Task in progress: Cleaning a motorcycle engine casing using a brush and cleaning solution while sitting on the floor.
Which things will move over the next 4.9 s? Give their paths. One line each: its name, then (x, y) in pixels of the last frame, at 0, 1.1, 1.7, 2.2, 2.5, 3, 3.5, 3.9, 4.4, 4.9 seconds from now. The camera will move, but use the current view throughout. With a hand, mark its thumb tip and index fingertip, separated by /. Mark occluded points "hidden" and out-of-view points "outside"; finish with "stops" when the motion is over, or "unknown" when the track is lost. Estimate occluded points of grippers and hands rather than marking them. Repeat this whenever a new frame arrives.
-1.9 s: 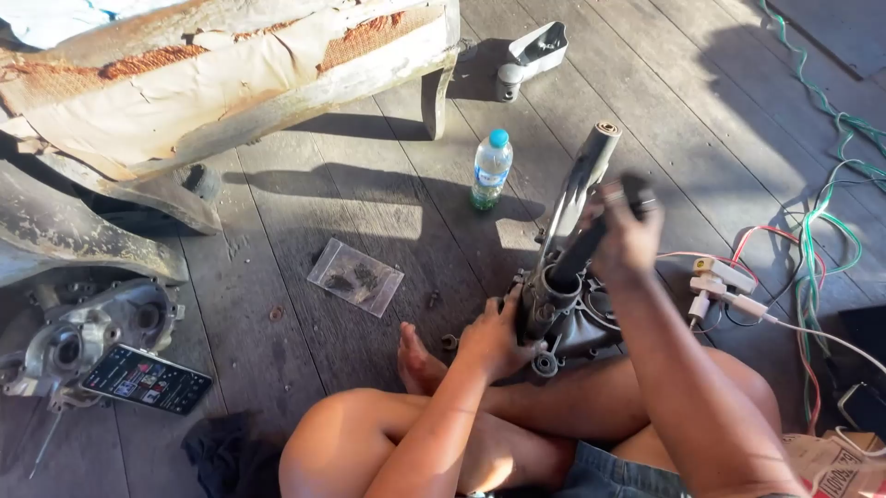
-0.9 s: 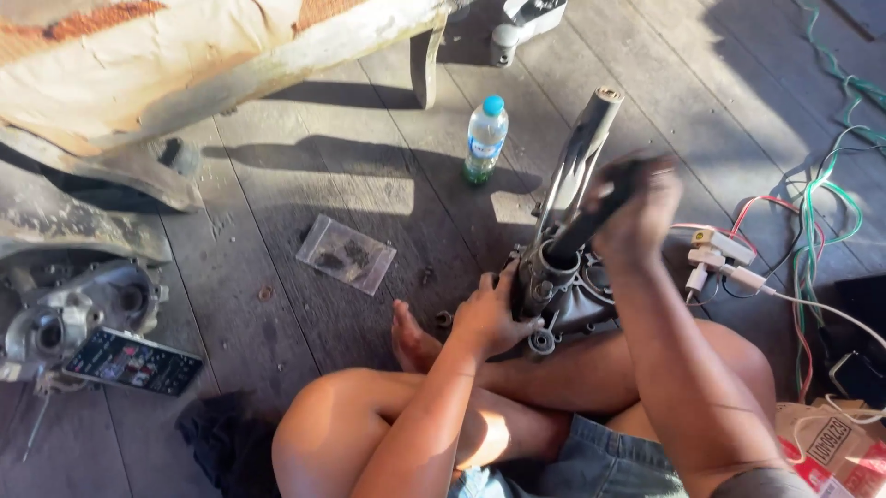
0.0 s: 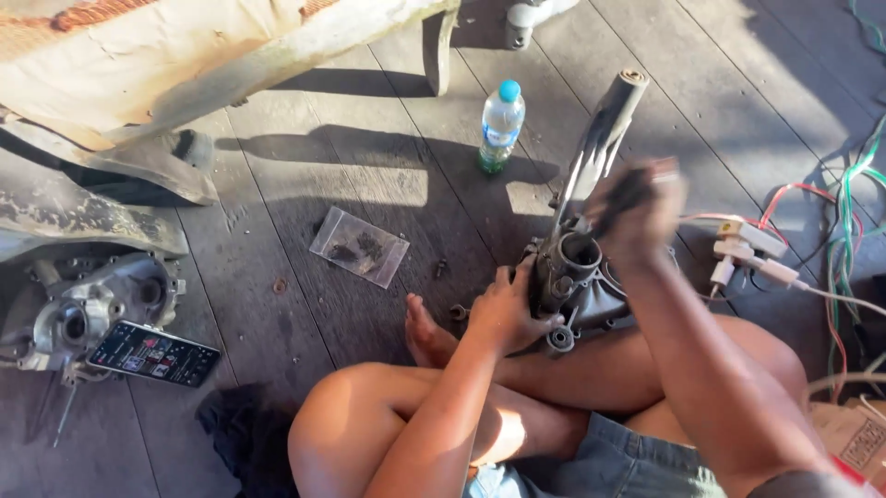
long dark hand tool: (616, 203) (598, 217) (607, 216) (615, 225) (590, 228) (577, 244) (583, 232) (609, 229) (602, 233) (595, 227)
right hand: (660, 149)/(641, 181) (652, 158)/(599, 197) (654, 154)/(638, 183) (671, 176)/(645, 201) (608, 174)/(596, 204) (577, 215)/(578, 226) (585, 198)/(580, 215) (642, 183)/(631, 189) (622, 185)/(611, 209) (602, 184)/(590, 204)

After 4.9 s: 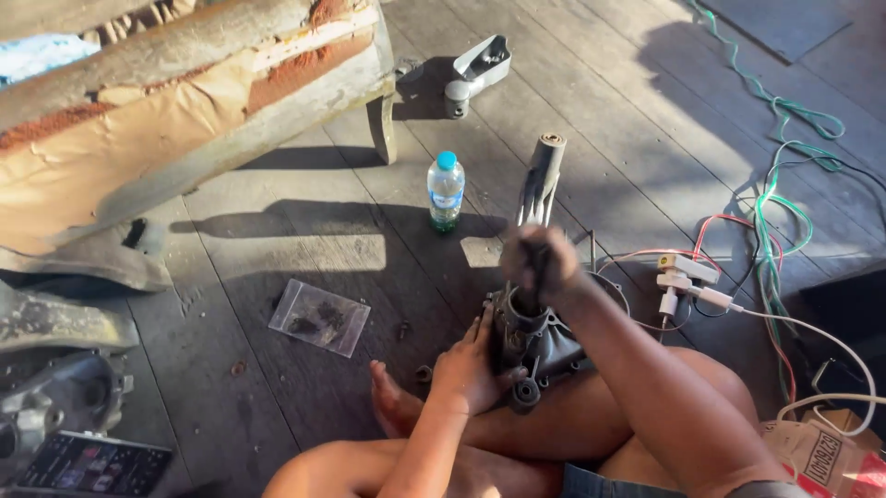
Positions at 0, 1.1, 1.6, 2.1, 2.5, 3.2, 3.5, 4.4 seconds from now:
long dark hand tool: (533, 274) (550, 269) (533, 270) (542, 258) (524, 270) (522, 275) (516, 281) (534, 269)
right hand: (533, 236)/(526, 254) (566, 222)/(553, 222) (536, 215)/(519, 245) (565, 188)/(549, 217) (518, 224)/(511, 238) (515, 228)/(511, 249) (500, 243)/(500, 258) (539, 213)/(535, 222)

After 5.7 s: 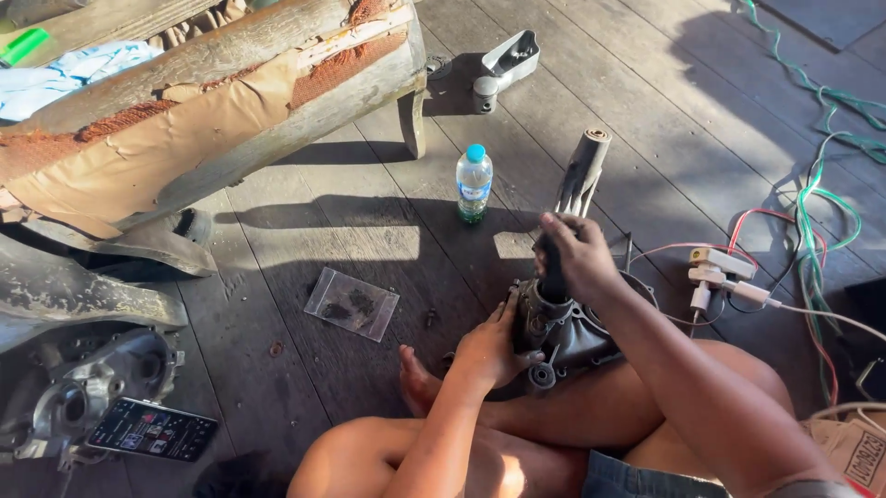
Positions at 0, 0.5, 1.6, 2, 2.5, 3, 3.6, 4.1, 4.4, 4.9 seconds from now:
long dark hand tool: (552, 266) (557, 262) (569, 261) (564, 259) (561, 256) (563, 259) (570, 249) (582, 256) (592, 257) (582, 255)
right hand: (541, 211)/(543, 236) (545, 206)/(548, 236) (583, 198)/(576, 222) (549, 209)/(551, 230) (548, 203)/(550, 225) (551, 206)/(554, 224) (578, 176)/(573, 196) (592, 199)/(590, 195) (609, 222)/(600, 219) (602, 212)/(592, 210)

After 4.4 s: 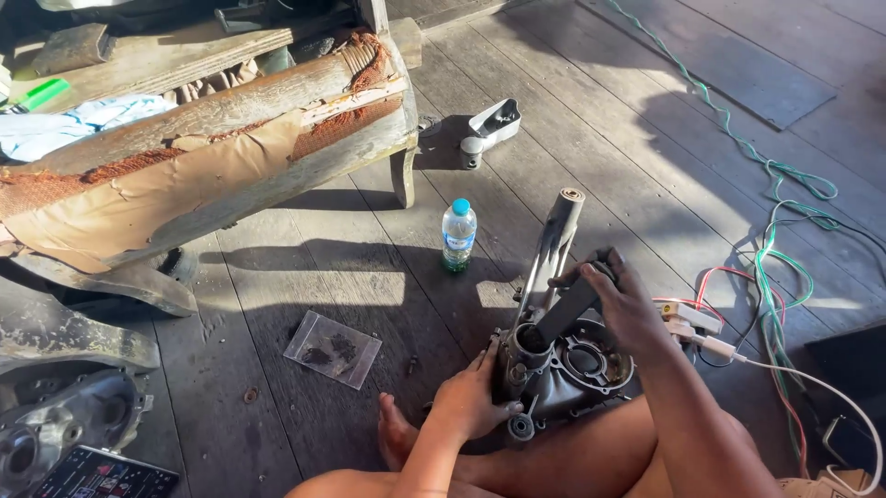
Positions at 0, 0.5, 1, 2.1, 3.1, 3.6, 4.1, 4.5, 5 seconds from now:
long dark hand tool: (570, 304) (561, 303) (565, 301) (541, 309) (536, 312) stops
right hand: (586, 271)/(578, 269) (578, 262)/(569, 260) (586, 261)/(577, 263) (544, 274)/(533, 285) (529, 283)/(524, 284) (520, 287)/(521, 298) (523, 276)/(526, 288) (531, 281)/(525, 292) (516, 279)/(518, 295)

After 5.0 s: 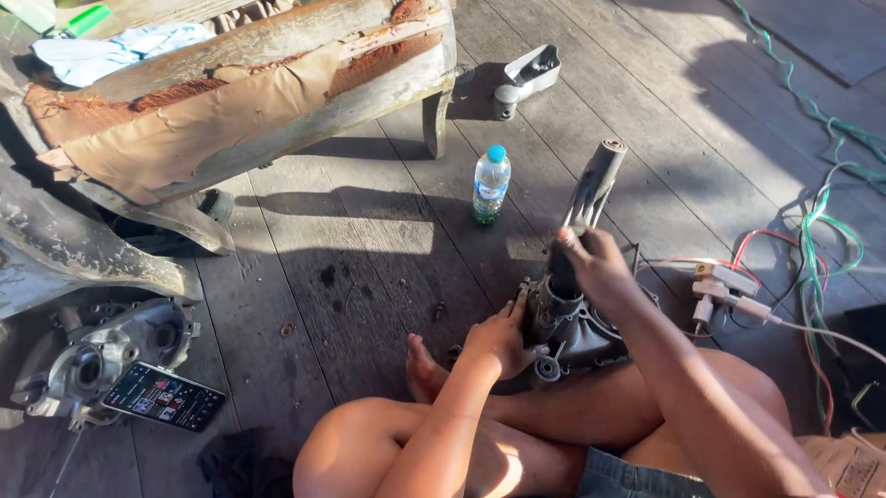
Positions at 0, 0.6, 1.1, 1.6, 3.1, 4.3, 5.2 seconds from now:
long dark hand tool: (565, 266) (592, 262) (575, 273) (578, 276) (564, 275) (577, 262) (571, 266)
right hand: (554, 231)/(554, 248) (635, 211)/(614, 223) (571, 245)/(560, 260) (593, 245)/(570, 264) (565, 243)/(551, 268) (589, 226)/(578, 240) (563, 239)/(550, 245)

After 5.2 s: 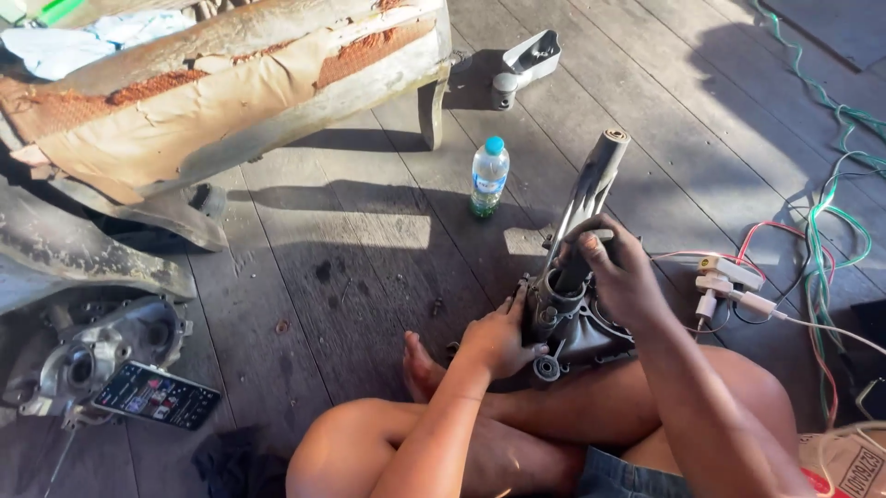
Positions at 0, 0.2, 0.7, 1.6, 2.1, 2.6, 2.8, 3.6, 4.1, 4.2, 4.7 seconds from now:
long dark hand tool: (577, 263) (575, 265) (583, 259) (580, 250) (577, 248) (589, 249) (595, 250) (605, 246) (604, 234) (578, 246) (578, 252)
right hand: (569, 235)/(556, 241) (570, 248)/(564, 244) (590, 231)/(580, 233) (608, 200)/(588, 221) (584, 191)/(572, 219) (620, 186)/(602, 206) (625, 186)/(602, 209) (657, 188)/(638, 204) (651, 176)/(645, 181) (586, 197)/(573, 226) (580, 212)/(574, 220)

